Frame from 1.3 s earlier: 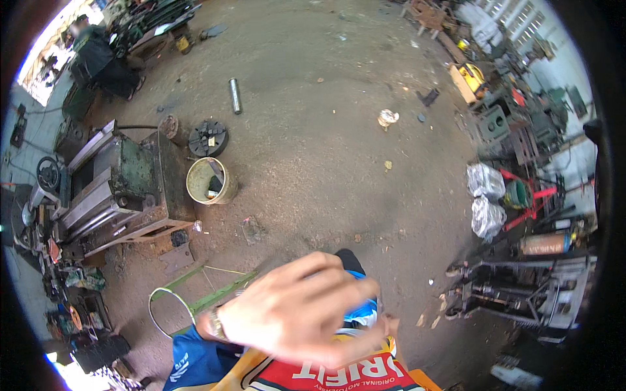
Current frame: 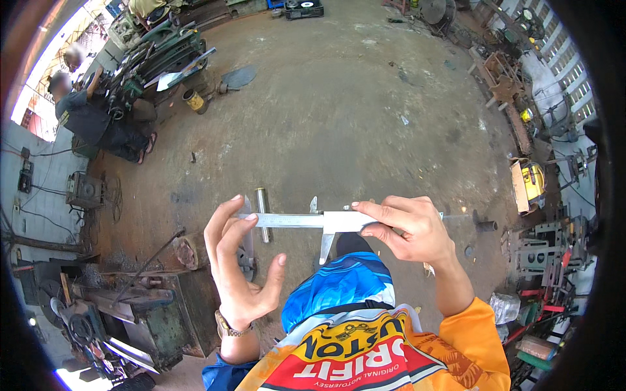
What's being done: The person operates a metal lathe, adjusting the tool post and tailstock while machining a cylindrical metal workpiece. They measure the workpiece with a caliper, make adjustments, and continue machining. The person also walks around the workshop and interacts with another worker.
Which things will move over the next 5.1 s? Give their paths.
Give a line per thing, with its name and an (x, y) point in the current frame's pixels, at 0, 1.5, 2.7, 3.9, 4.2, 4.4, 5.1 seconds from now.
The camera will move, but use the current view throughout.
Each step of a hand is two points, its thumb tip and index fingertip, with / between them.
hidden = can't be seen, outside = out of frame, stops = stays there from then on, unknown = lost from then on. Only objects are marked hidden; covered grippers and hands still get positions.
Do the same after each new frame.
steel vernier caliper: (328, 222) outside outside outside outside outside outside
left hand: (279, 254)/(252, 216) outside outside outside outside (175, 4)/(174, 5) outside/(177, 1)
right hand: (363, 233)/(355, 206) outside outside outside outside outside outside

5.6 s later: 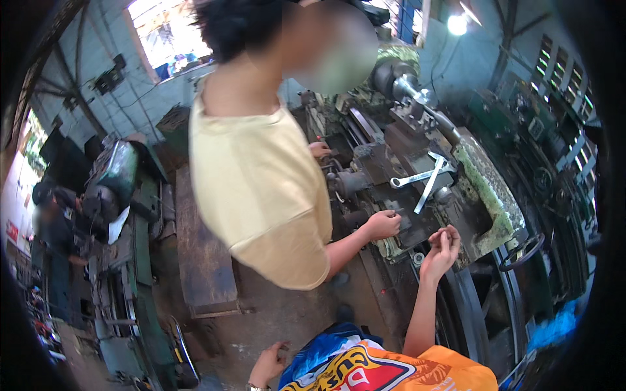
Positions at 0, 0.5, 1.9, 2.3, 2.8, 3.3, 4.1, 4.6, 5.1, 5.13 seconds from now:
left hand: (283, 357)/(286, 343) outside unknown
right hand: (445, 232)/(448, 225) outside outside outside outside outside (88, 389)/(90, 389) unknown

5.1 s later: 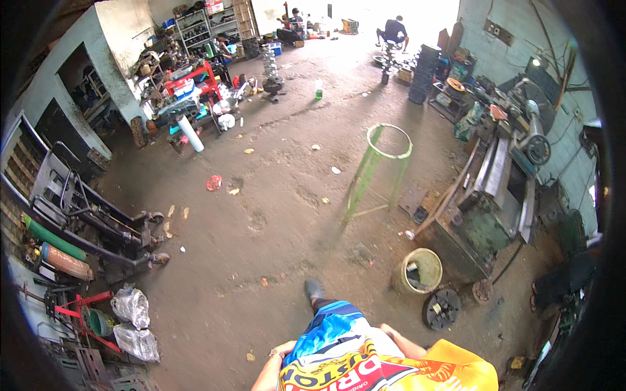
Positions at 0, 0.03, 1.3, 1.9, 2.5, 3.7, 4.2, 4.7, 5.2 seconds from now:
left hand: (308, 344)/(312, 345) (303, 336)/(308, 337) (279, 160)/(280, 165) (324, 106)/(328, 107) (373, 84)/(375, 87) (478, 91)/(479, 95) (505, 93)/(507, 100) (503, 96)/(505, 103) (506, 99)/(504, 100)
right hand: (372, 336)/(373, 337) (367, 324)/(368, 325) (326, 177)/(325, 182) (364, 119)/(364, 122) (380, 127)/(379, 129) (480, 98)/(480, 106) (475, 99)/(475, 108) stops

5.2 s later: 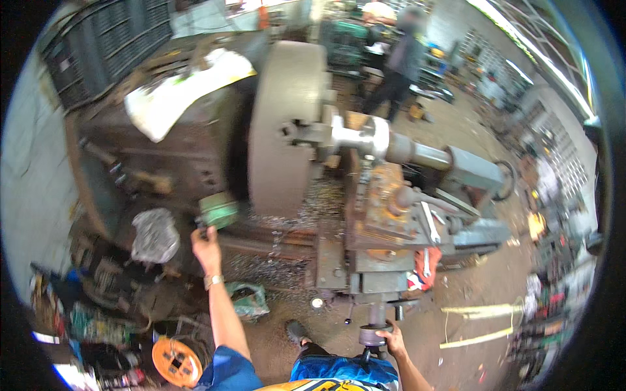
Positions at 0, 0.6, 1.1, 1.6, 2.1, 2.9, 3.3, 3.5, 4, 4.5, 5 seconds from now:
cross-slide crank with round dial: (373, 336) (377, 332) (375, 332) (372, 332) (368, 332) (351, 338) (338, 348) (334, 352) (335, 353) (357, 345) (358, 344)
dark carriage handwheel: (399, 304) (399, 304) (399, 304) (399, 304) (399, 304) (399, 304) (373, 313) (370, 316) (387, 310) (398, 304) (398, 304)
gear lever with black ball knob: (140, 176) (140, 176) (143, 176) (162, 183) (178, 191) hidden hidden hidden hidden hidden (178, 191)
small feed lever with black knob: (349, 314) (349, 314) (349, 314) (349, 314) (349, 314) hidden hidden hidden hidden (380, 318) (368, 318)
left hand: (210, 228)/(203, 229) (114, 180)/(111, 172) (128, 152)/(133, 152) (171, 164)/(174, 166) (208, 189)/(206, 190) (326, 361)/(324, 355) (355, 365)/(350, 369) (352, 363)/(344, 367) (341, 362)/(334, 365) (359, 367)/(350, 373) (358, 365)/(350, 372)
right hand: (376, 334)/(386, 320) (383, 329)/(387, 319) (379, 328)/(384, 316) (376, 327)/(381, 317) (373, 327)/(379, 318) (422, 309)/(411, 313) (388, 303)/(382, 308) (377, 310)/(373, 315) (400, 301)/(393, 306) (371, 323)/(373, 316) (360, 320)/(361, 317)

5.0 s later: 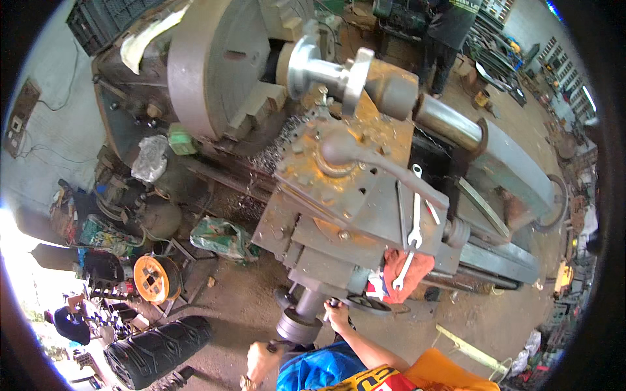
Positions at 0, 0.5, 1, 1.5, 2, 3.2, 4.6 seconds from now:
dark carriage handwheel: (368, 305) (368, 305) (368, 305) (356, 302) stops
left hand: (285, 349)/(276, 350) (290, 350)/(280, 353) (291, 352)/(283, 353) (286, 345)/(279, 347) (286, 334)/(282, 337) (173, 214)/(190, 213) (206, 218)/(213, 214)
right hand: (325, 302)/(329, 299) (324, 301)/(327, 300) (372, 322)/(383, 325) (363, 313)/(374, 301) (355, 315)/(375, 306) (359, 313)/(374, 300) (356, 313)/(374, 298)

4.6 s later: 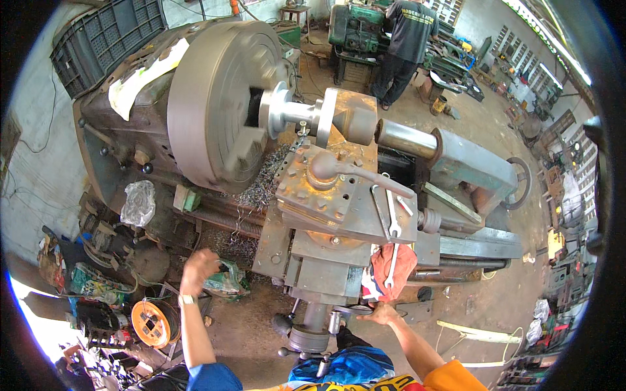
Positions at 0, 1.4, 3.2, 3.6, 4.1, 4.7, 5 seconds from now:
dark carriage handwheel: (351, 310) (360, 309) (356, 311) (357, 310) (373, 306) (367, 311) (364, 310)
left hand: (203, 255)/(209, 251) (303, 345)/(298, 332) (316, 340)/(289, 331) (318, 340)/(290, 331) (328, 340)/(297, 334) stops
right hand: (357, 320)/(370, 305) (381, 303)/(379, 298) (377, 306)/(375, 303) (382, 300)/(377, 302) (385, 297)/(385, 295) (382, 312)/(383, 312) (381, 304)/(378, 302)

